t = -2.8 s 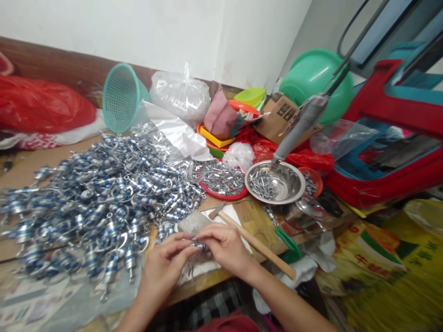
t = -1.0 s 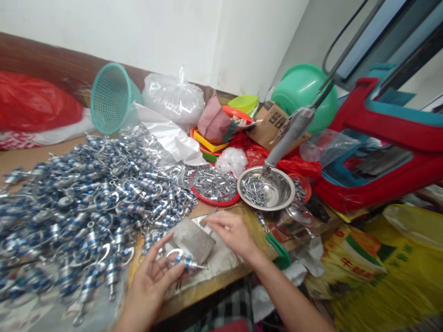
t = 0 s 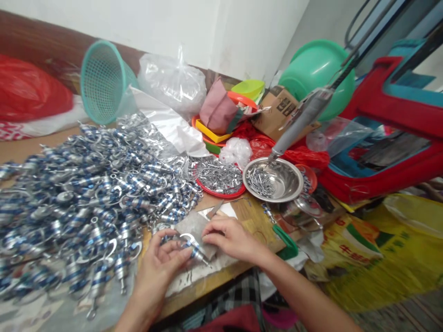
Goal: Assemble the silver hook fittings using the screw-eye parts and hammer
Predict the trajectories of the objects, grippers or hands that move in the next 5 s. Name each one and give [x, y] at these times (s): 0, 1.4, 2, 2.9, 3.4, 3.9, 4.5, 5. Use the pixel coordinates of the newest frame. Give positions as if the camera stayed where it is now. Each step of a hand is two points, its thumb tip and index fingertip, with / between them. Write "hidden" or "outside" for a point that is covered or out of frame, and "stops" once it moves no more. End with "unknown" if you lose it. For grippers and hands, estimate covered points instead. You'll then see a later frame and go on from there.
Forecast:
wooden-handled hammer: [254, 241] [254, 241] [246, 233] [252, 226] [261, 236] stops
silver and blue hook fitting: [195, 251] [192, 250] [195, 253] [194, 249] [201, 251] [199, 251] [206, 259] [205, 262]
left hand: [195, 248]/[178, 234] [194, 248]/[178, 235] [195, 249]/[178, 236] [191, 249]/[189, 244] [194, 251]/[199, 247] [201, 258]/[204, 238] [200, 260]/[204, 256] [202, 261]/[203, 259]
right hand: [205, 239]/[204, 241] [202, 260]/[196, 257] [241, 233]/[238, 226] [242, 224]/[236, 212] [221, 225]/[216, 227] [206, 254]/[203, 255] [226, 268]/[210, 267] [217, 265]/[205, 264]

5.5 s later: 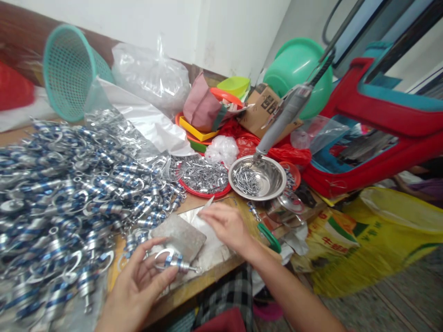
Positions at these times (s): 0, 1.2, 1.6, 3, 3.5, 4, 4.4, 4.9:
wooden-handled hammer: [243, 237] [243, 237] [243, 237] [230, 231] [218, 223] [237, 242] stops
silver and blue hook fitting: hidden hidden hidden hidden hidden [16, 239] [171, 247] [164, 250]
left hand: [179, 263]/[166, 241] [171, 262]/[156, 247] [170, 262]/[156, 248] unknown
right hand: [202, 216]/[196, 216] [185, 251]/[179, 258] [167, 255]/[160, 251] [225, 226]/[222, 211] [219, 208]/[218, 198] [201, 183]/[201, 181] [207, 185]/[206, 184] [170, 247]/[164, 254]

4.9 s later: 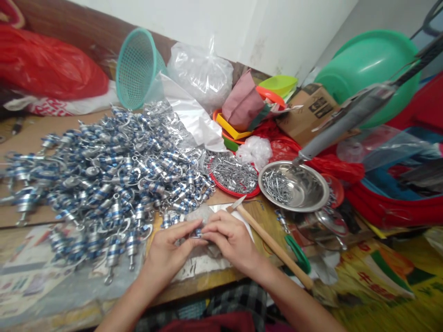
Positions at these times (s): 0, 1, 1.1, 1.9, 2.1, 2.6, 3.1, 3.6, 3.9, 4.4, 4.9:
wooden-handled hammer: [273, 244] [273, 244] [273, 244] [273, 244] [273, 244] [273, 244] [273, 244] [273, 244] [273, 244] [273, 244] [263, 236]
silver and blue hook fitting: [199, 233] [210, 248] [210, 248] [211, 253] [210, 266] [209, 269] [206, 253] stops
left hand: [200, 237]/[203, 225] [206, 256]/[208, 256] [205, 260]/[209, 261] [203, 263]/[208, 263] [205, 262]/[209, 262] [208, 257]/[209, 257] [204, 247]/[193, 219] [206, 249]/[202, 245] [202, 251]/[200, 245] [200, 248]/[192, 238] [200, 248]/[190, 239]
right hand: [205, 232]/[199, 237] [221, 264]/[209, 262] [219, 262]/[210, 258] [217, 268]/[210, 255] [210, 290]/[210, 274] [218, 273]/[209, 267] [220, 248]/[211, 244] [236, 182]/[229, 179] [236, 188]/[232, 188] [201, 242]/[197, 240] [252, 227]/[252, 219]

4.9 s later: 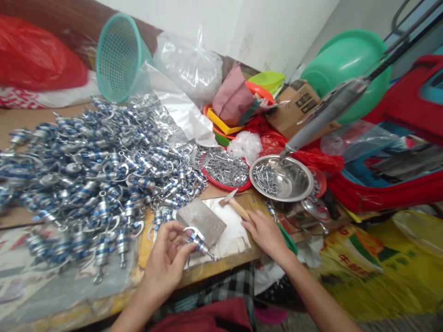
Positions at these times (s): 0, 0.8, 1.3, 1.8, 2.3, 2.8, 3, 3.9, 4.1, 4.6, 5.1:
wooden-handled hammer: [255, 226] [261, 264] [269, 234] stops
left hand: [193, 241]/[184, 233] [194, 239]/[184, 226] [197, 238]/[202, 242] [198, 236]/[198, 229] [196, 242]/[204, 224] [197, 242]/[201, 244] [199, 245]/[202, 249] [202, 236]/[189, 214] stops
right hand: [245, 219]/[244, 211] [245, 252]/[231, 230] [231, 182]/[228, 178] [226, 179]/[221, 177] [215, 238]/[206, 242] [219, 258]/[207, 251] [223, 257]/[206, 252] [226, 175]/[227, 170] [230, 174]/[230, 172] [208, 234]/[202, 237] [201, 231]/[193, 226]

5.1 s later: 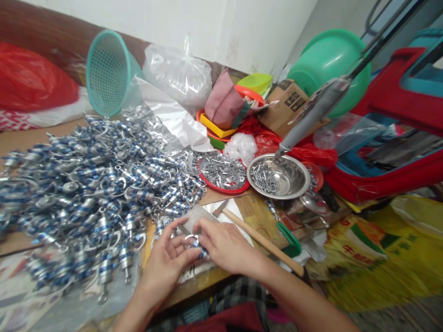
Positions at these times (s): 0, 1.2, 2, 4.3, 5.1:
wooden-handled hammer: [262, 240] [262, 240] [254, 233] hidden [266, 243]
right hand: [203, 238]/[195, 234] [213, 235]/[202, 241] [239, 226]/[236, 216] [215, 205]/[210, 205] [228, 262]/[216, 259]

